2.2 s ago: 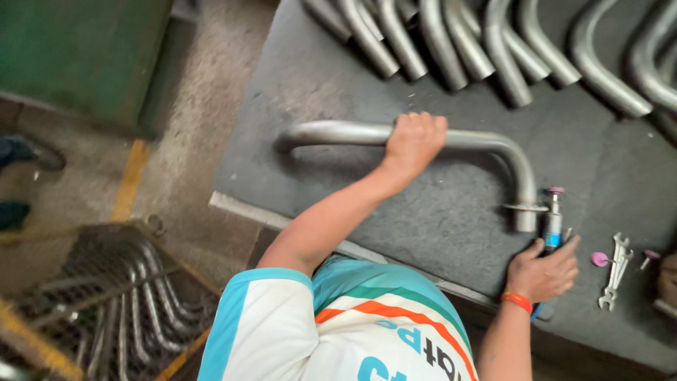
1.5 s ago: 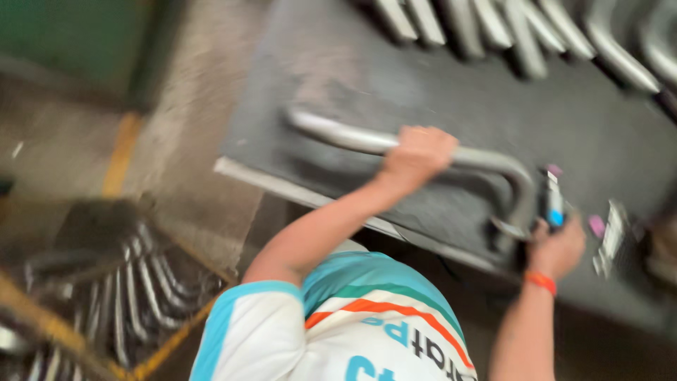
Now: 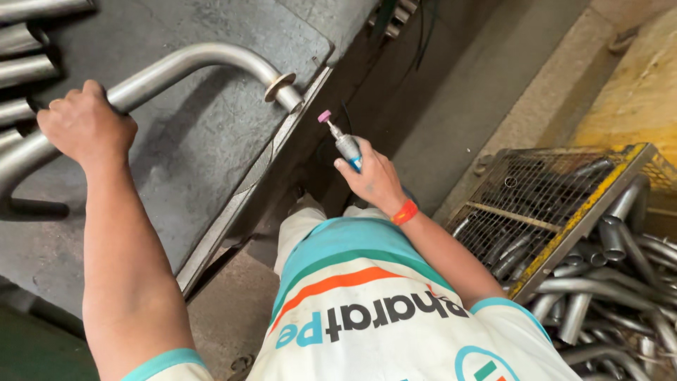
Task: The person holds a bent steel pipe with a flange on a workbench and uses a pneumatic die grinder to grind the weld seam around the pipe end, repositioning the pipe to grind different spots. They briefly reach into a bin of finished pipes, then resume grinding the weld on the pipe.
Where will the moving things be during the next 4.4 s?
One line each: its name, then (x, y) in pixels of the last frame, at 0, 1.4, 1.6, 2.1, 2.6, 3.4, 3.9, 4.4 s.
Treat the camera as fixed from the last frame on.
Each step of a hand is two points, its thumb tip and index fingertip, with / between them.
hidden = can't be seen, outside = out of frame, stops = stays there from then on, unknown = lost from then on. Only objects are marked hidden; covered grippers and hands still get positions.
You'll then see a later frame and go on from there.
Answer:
pneumatic die grinder with pink stone: (351, 153) (332, 140) (331, 137) stops
left hand: (98, 123)/(100, 112) (121, 109)/(118, 100) (118, 107)/(117, 100) (118, 111)/(116, 102) (117, 111)/(116, 102) (118, 111)/(116, 103) (117, 107)/(117, 103) (122, 111)/(119, 104)
right hand: (339, 161)/(352, 136) (327, 147)/(326, 112) (325, 143)/(324, 108) stops

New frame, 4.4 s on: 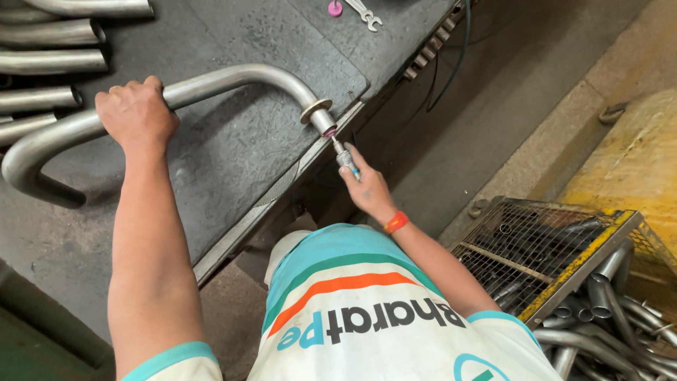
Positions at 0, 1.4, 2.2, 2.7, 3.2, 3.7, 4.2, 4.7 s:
pneumatic die grinder with pink stone: (348, 164) (351, 160) (349, 163) (350, 164) (340, 171) (359, 155) (349, 160) (340, 169)
right hand: (344, 166)/(349, 140) (345, 167)/(350, 138) (345, 166)/(351, 137) (345, 168)/(351, 139) (338, 180)/(337, 149) (356, 162)/(362, 138) (344, 165)/(348, 136) (338, 177)/(338, 148)

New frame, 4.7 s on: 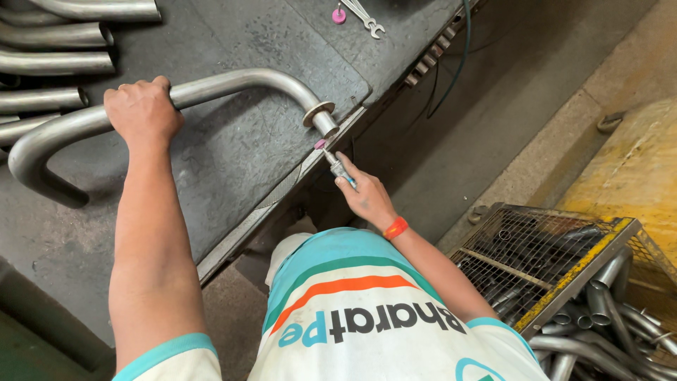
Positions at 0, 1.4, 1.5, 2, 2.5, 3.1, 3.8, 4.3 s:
pneumatic die grinder with pink stone: (342, 173) (347, 166) (358, 159) (351, 166) (346, 150) stops
right hand: (340, 180)/(340, 151) (344, 173)/(347, 144) (355, 166)/(360, 139) (349, 172)/(352, 147) (339, 148)/(344, 148) (337, 144)/(339, 146) (340, 150)/(337, 150) (337, 147)/(336, 145)

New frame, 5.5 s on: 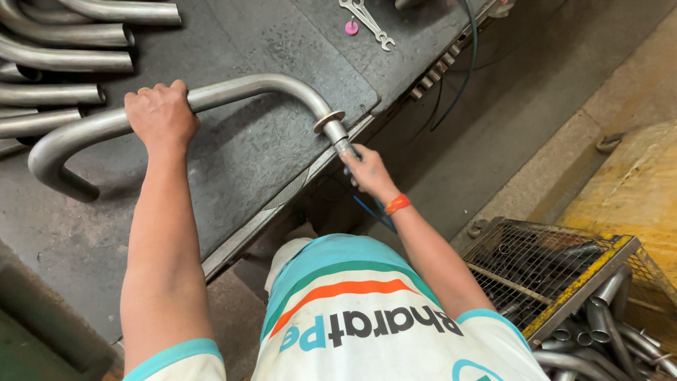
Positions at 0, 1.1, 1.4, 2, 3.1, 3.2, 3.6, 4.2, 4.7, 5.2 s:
right hand: (344, 154)/(342, 153) (343, 156)/(354, 139) (345, 152)/(349, 141) (347, 158)/(353, 143) (348, 156)/(345, 147) (351, 157)/(345, 150) (347, 161)/(357, 144) (350, 159)/(346, 154) (347, 157)/(350, 148) (349, 157)/(351, 148)

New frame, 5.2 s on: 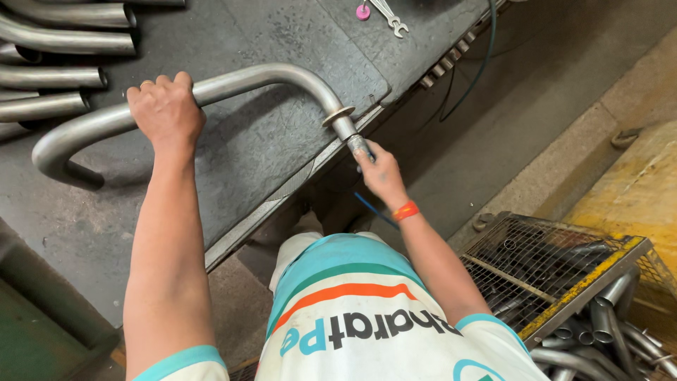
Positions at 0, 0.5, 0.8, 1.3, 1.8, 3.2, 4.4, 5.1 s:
bent steel pipe with flange: (179, 97) (179, 97) (179, 96) (179, 94) (179, 96) (178, 93) (179, 135) (168, 225)
pneumatic die grinder with pink stone: (362, 152) (362, 151) (362, 150) (358, 148) (357, 149) (360, 147) (410, 181) (409, 191)
left hand: (174, 102)/(181, 102) (176, 100)/(181, 99) (175, 99)/(181, 98) (178, 97)/(182, 98) (178, 99)/(181, 99) (179, 98)/(181, 95) (187, 143)/(197, 122) (190, 243)/(193, 211)
right hand: (356, 149)/(358, 140) (356, 150)/(358, 141) (357, 148)/(357, 139) (351, 149)/(352, 143) (350, 148)/(357, 135) (356, 149)/(356, 138) (401, 183)/(404, 173) (401, 190)/(402, 182)

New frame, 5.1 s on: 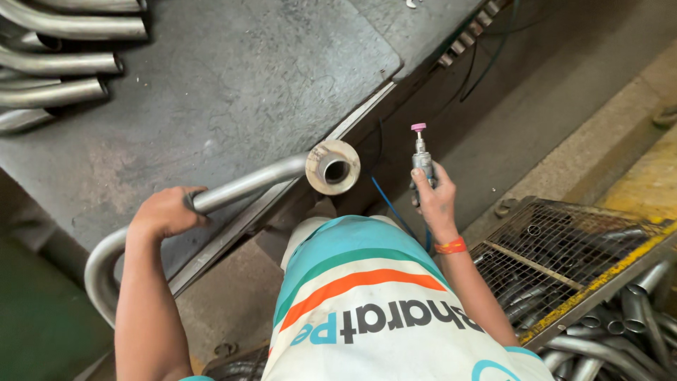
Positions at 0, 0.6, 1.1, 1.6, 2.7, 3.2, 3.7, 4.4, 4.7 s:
bent steel pipe with flange: (185, 206) (150, 220) (55, 166) (38, 79) (195, 94) (205, 86) stops
pneumatic die grinder with pink stone: (423, 171) (425, 169) (429, 169) (435, 168) (389, 120) (403, 176) (392, 173) (388, 169) (385, 171)
left hand: (206, 224)/(208, 194) (182, 236)/(176, 208) (98, 168)/(56, 146) (65, 49)/(26, 39) (226, 112)/(189, 48) (201, 98)/(192, 89) stops
right hand: (414, 170)/(416, 163) (416, 168)/(416, 164) (423, 168)/(421, 164) (418, 169)/(428, 158) (368, 127)/(390, 109) (394, 182)/(409, 156) (385, 181)/(398, 151) (382, 176)/(391, 147) (380, 177)/(390, 149)

